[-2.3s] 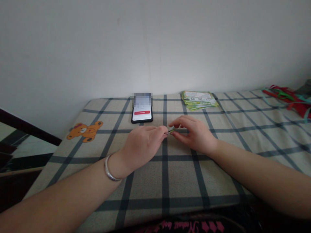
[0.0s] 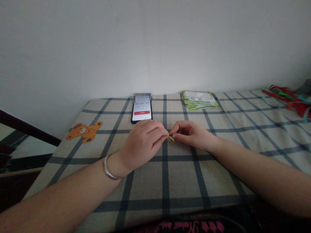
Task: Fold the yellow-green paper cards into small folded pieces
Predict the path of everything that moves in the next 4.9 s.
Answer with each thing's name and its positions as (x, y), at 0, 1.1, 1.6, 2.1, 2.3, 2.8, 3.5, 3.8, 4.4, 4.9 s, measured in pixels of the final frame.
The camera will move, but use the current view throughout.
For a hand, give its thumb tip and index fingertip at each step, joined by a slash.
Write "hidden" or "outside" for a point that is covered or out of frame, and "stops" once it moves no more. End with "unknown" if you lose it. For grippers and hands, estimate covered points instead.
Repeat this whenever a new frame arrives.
folded yellow-green paper card: (171, 138) (170, 136) (169, 136) (169, 135) (169, 134) (170, 132) (169, 133) (168, 131) stops
left hand: (166, 134)/(166, 137) (168, 137)/(167, 139) (166, 136)/(166, 139) (165, 135)/(166, 138) (164, 134)/(166, 137) (164, 132)/(165, 135) (165, 133)/(167, 137) (164, 131)/(166, 134) (161, 128)/(165, 125) (162, 127)/(163, 121)
right hand: (171, 138)/(171, 138) (174, 138)/(174, 138) (174, 139)/(173, 137) (175, 138)/(173, 136) (175, 136)/(171, 135) (177, 134)/(172, 133) (176, 137)/(172, 136) (174, 135)/(170, 134) (174, 129)/(176, 130) (172, 130)/(174, 125)

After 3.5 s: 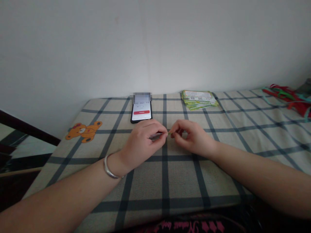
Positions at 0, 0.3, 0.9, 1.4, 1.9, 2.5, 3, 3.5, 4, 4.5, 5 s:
folded yellow-green paper card: (169, 133) (168, 131) (167, 128) (167, 129) (169, 128) (168, 126) (168, 130) (167, 133) (167, 136) (169, 135) (169, 134)
left hand: (165, 133)/(167, 137) (164, 131)/(166, 134) (161, 127)/(165, 124) (162, 126)/(162, 121) (163, 129)/(165, 121) (167, 136)/(165, 121) (166, 135)/(167, 122) (163, 136)/(168, 125) (163, 137)/(170, 129) (164, 135)/(164, 128) (162, 133)/(164, 130)
right hand: (175, 137)/(172, 136) (174, 135)/(170, 134) (174, 128)/(175, 130) (172, 130)/(173, 125) (170, 132)/(170, 122) (170, 132)/(168, 122) (173, 131)/(169, 120) (174, 131)/(169, 127) (175, 135)/(168, 133) (178, 134)/(171, 127) (179, 133)/(168, 128)

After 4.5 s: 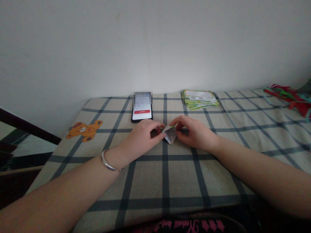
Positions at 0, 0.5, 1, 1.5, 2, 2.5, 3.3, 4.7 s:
left hand: (164, 134)/(165, 128) (162, 133)/(164, 129) (161, 132)/(165, 130) (162, 133)/(165, 133) (159, 133)/(163, 135) (160, 135)/(163, 136) (163, 141)/(170, 133) (162, 145)/(168, 134)
right hand: (179, 133)/(171, 126) (180, 133)/(168, 127) (181, 133)/(169, 133) (179, 135)/(168, 137) (176, 139)/(169, 141) (176, 138)/(169, 142) (177, 137)/(174, 140) (181, 138)/(180, 140)

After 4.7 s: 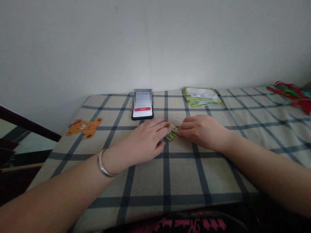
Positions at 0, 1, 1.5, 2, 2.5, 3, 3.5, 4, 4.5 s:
left hand: (163, 142)/(170, 131) (162, 142)/(169, 129) (159, 137)/(166, 133) (159, 132)/(164, 130) (159, 133)/(162, 133) (164, 135)/(162, 134) (163, 135)/(160, 132) (163, 134)/(160, 133) (161, 134)/(160, 133)
right hand: (183, 136)/(181, 137) (186, 133)/(180, 134) (176, 139)/(168, 136) (175, 139)/(171, 137) (177, 140)/(169, 138) (177, 138)/(173, 136) (176, 137)/(173, 131) (177, 135)/(174, 133) (175, 138)/(171, 134)

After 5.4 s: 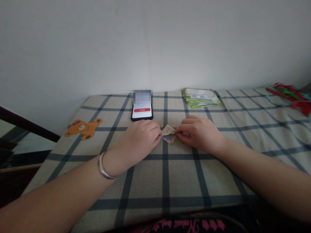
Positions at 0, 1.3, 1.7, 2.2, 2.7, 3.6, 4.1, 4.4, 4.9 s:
left hand: (161, 135)/(158, 136) (162, 136)/(158, 139) (161, 140)/(157, 142) (162, 135)/(157, 139) (162, 135)/(157, 138) (159, 134)/(159, 134) (158, 135)/(158, 136) (158, 136)/(160, 136) (159, 139)/(164, 135)

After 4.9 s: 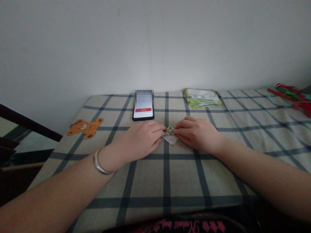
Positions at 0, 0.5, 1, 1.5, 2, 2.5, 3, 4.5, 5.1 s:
left hand: (161, 139)/(165, 134) (160, 138)/(169, 135) (160, 140)/(168, 136) (159, 140)/(168, 137) (156, 139)/(165, 135) (155, 141)/(164, 135) (158, 140)/(164, 136) (164, 138)/(164, 132) (165, 131)/(164, 131)
right hand: (178, 135)/(173, 134) (178, 135)/(175, 136) (179, 135)/(175, 137) (181, 135)/(176, 138) (185, 135)/(177, 137) (189, 135)/(180, 137) (189, 135)/(182, 138) (178, 134)/(175, 134) (181, 130)/(179, 130)

